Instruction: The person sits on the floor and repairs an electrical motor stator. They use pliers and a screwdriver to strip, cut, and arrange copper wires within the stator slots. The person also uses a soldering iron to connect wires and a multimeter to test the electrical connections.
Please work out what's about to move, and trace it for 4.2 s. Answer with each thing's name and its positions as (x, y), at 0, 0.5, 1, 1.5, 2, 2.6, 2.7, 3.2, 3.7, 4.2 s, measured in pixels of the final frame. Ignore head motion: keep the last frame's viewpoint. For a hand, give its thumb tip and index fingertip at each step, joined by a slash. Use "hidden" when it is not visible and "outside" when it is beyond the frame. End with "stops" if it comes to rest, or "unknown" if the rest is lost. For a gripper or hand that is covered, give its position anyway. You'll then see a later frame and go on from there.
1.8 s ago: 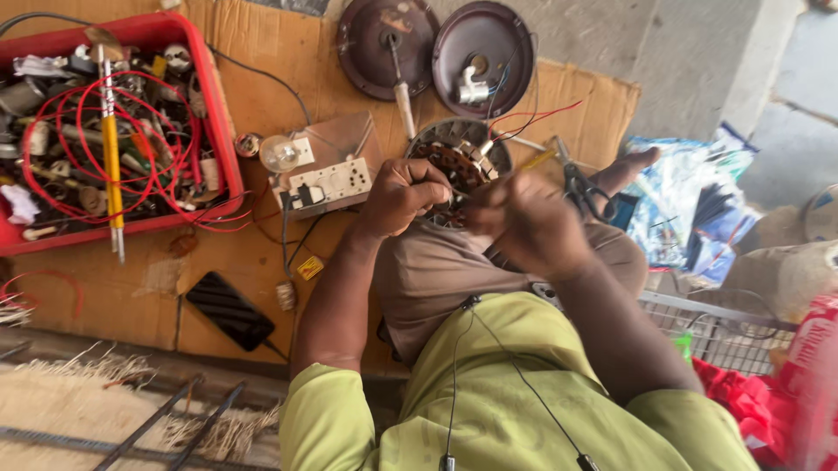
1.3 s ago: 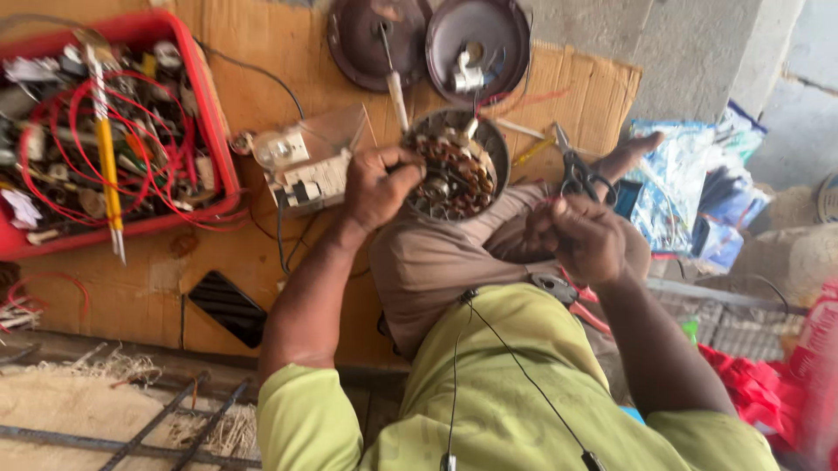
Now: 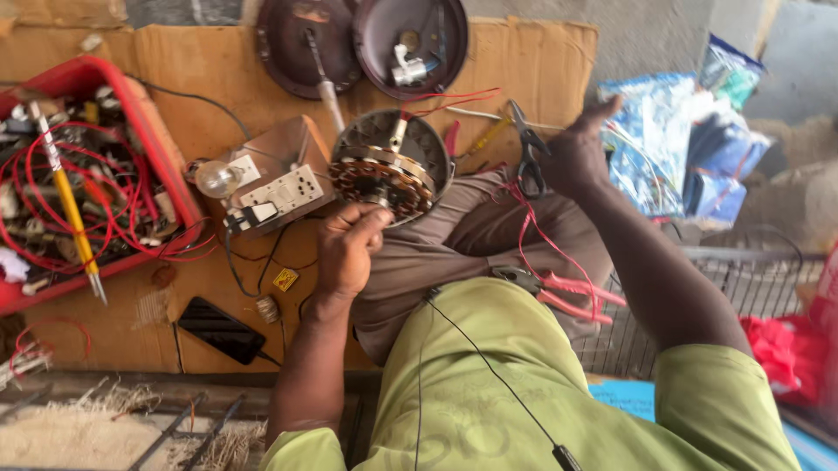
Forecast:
black-handled scissors: (528, 148) (527, 143) (597, 223) (439, 238) (417, 219) (407, 218) stops
long loose red wire: (537, 242) (537, 242) (654, 293) (535, 278) (521, 255) (511, 261) stops
right hand: (536, 145)/(552, 139) (532, 171)/(560, 136) (606, 237)/(590, 231) (493, 263)/(477, 269) (479, 243)/(456, 251) (471, 248)/(449, 256) (469, 250)/(449, 256) (473, 246)/(450, 255) stops

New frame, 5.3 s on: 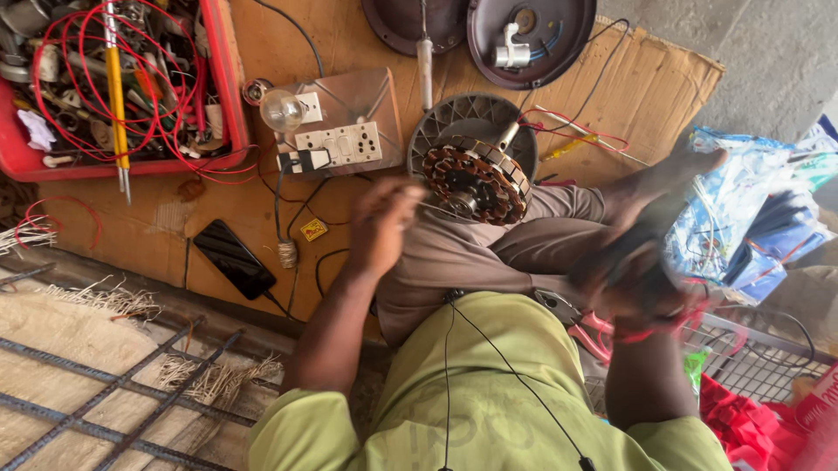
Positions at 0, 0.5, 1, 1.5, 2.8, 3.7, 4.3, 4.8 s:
copper-wound motor stator: (475, 182) (501, 148) (501, 148) (501, 148) (466, 146) (527, 149) (530, 191) (536, 205)
black-handled scissors: (628, 255) (702, 187) (690, 180) (676, 175) (695, 181) (690, 184) (690, 185) (704, 83)
long loose red wire: (648, 327) (679, 242) (667, 232) (657, 228) (660, 234) (661, 238) (663, 237) (630, 253)
short piece of white string: (441, 209) (285, 248) (212, 257) hidden hidden hidden hidden hidden
left hand: (409, 195)/(418, 199) (276, 253)/(281, 247) (159, 261)/(157, 245) (155, 218)/(98, 197) (506, 109)/(485, 99) (532, 151)/(534, 138) (561, 134)/(564, 134) (585, 144)/(598, 118)
right hand: (658, 237)/(619, 231) (730, 178)/(703, 172) (729, 185)/(694, 180) (711, 175)/(677, 171) (722, 191)/(673, 181) (727, 185)/(687, 176) (722, 185)/(684, 177) (582, 165)/(600, 124)

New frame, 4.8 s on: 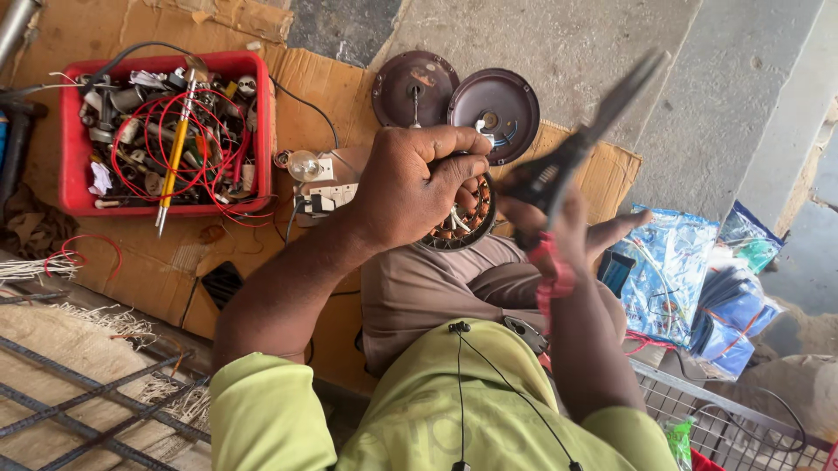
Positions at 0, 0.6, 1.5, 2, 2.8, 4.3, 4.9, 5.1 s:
black-handled scissors: (574, 148) (522, 105) (465, 238) (453, 209) (455, 211) (616, 268) (608, 266) (607, 269)
long loose red wire: (553, 275) (538, 270) (548, 319) (528, 290) (532, 292) (641, 348) (614, 332) (606, 334)
left hand: (480, 161)/(488, 149) (418, 151)/(429, 121) (450, 150)/(444, 148) (443, 154)/(438, 154) (446, 158)/(443, 159) (217, 153)/(207, 138) (438, 197)/(415, 160) (442, 187)/(439, 162)
right hand: (506, 206)/(516, 179) (476, 176)/(486, 145) (511, 273)/(449, 288) (505, 239)/(427, 257) (505, 244)/(443, 267) (643, 270)/(608, 268) (601, 294)/(595, 292) (587, 303)/(585, 296)

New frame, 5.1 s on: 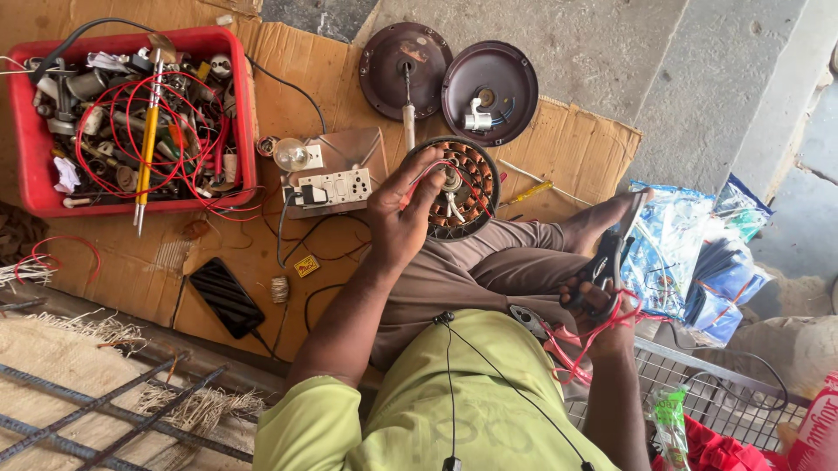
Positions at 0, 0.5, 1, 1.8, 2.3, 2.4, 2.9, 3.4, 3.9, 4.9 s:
copper-wound motor stator: (453, 186) (445, 183) (466, 174) (487, 193) (474, 179) (470, 172) (440, 188) stops
black-handled scissors: (609, 255) (590, 208) (621, 307) (662, 441) (597, 398) stops
long loose red wire: (609, 318) (583, 272) (620, 301) (661, 334) (681, 298) (694, 275) (660, 300) stops
small red-handled wire stripper: (503, 182) (503, 182) (503, 182) (503, 182) (503, 182) (503, 182) (511, 185) (519, 187) (571, 230) (607, 258)
left hand: (437, 181)/(432, 155) (429, 147)/(429, 134) (428, 162)/(436, 154) (430, 161)/(434, 164) (429, 156)/(431, 140) (429, 168)/(413, 132) (372, 288)/(367, 276) (392, 285)/(389, 270) (502, 258)/(499, 244) (438, 260)/(434, 253)
right hand: (587, 286)/(585, 278) (589, 229)/(587, 229) unknown

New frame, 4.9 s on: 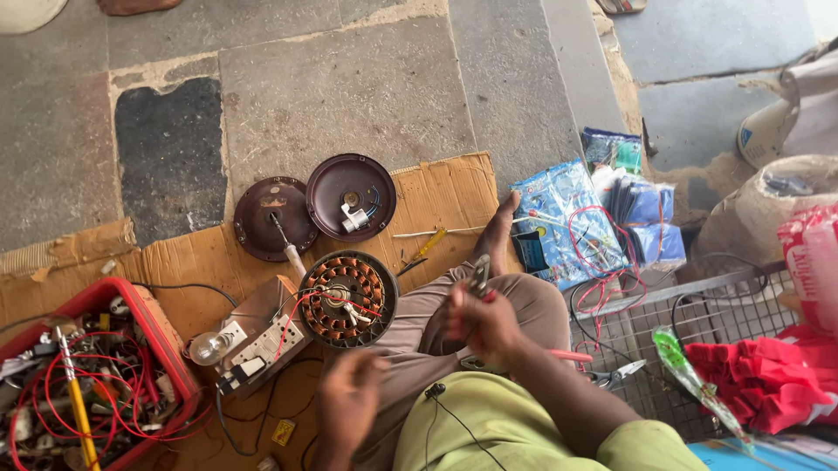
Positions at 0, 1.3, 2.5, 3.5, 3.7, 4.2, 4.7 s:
copper-wound motor stator: (344, 300) (335, 295) (319, 316) (348, 307) (348, 298) (340, 302) (339, 302)
small red-handled wire stripper: (477, 288) (453, 287) (348, 249) (375, 224) (393, 202) (373, 244) (374, 249)
left hand: (379, 358)/(375, 353) (312, 306)/(287, 291) (305, 270)/(293, 263) (335, 260)/(336, 245) (333, 252)/(336, 241) (331, 245)/(336, 236) (340, 244)/(347, 239)
right hand: (458, 302)/(450, 295) (439, 302)/(429, 294) (324, 278)/(319, 260) (341, 247)/(344, 235) (366, 239)/(364, 215) (367, 289)/(362, 227) (360, 308)/(360, 226)

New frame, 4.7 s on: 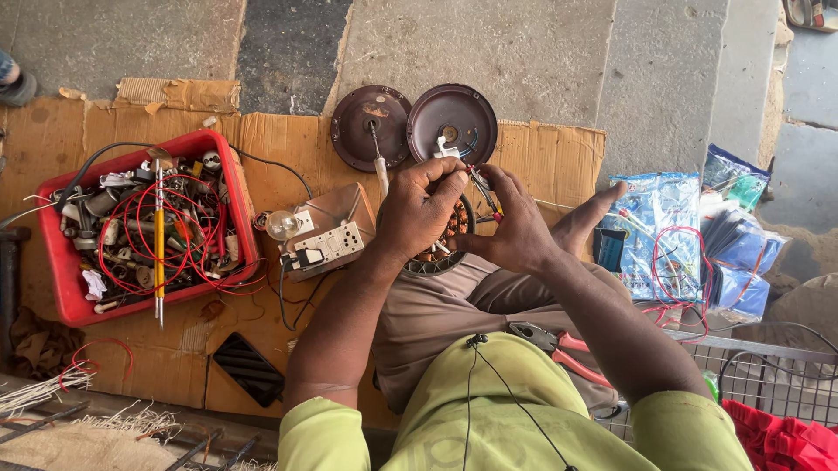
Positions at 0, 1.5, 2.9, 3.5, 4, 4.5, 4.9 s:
copper-wound motor stator: (436, 230) (435, 234) (415, 247) (426, 236) (423, 229) stops
small red-handled wire stripper: (486, 192) (498, 212) (445, 202) (531, 213) (514, 210) (492, 223) (534, 235)
left hand: (463, 174)/(468, 172) (473, 189)/(479, 187) (427, 179)/(432, 176) (418, 176)/(422, 168) (467, 239)/(448, 201) (510, 239)/(502, 228) (502, 300)/(494, 275)
right hand: (452, 244)/(480, 165) (464, 268)/(481, 182) (436, 239)/(432, 206) (514, 212)/(504, 227) (493, 233)/(515, 213) (478, 272)/(496, 218) (509, 256)/(514, 231)

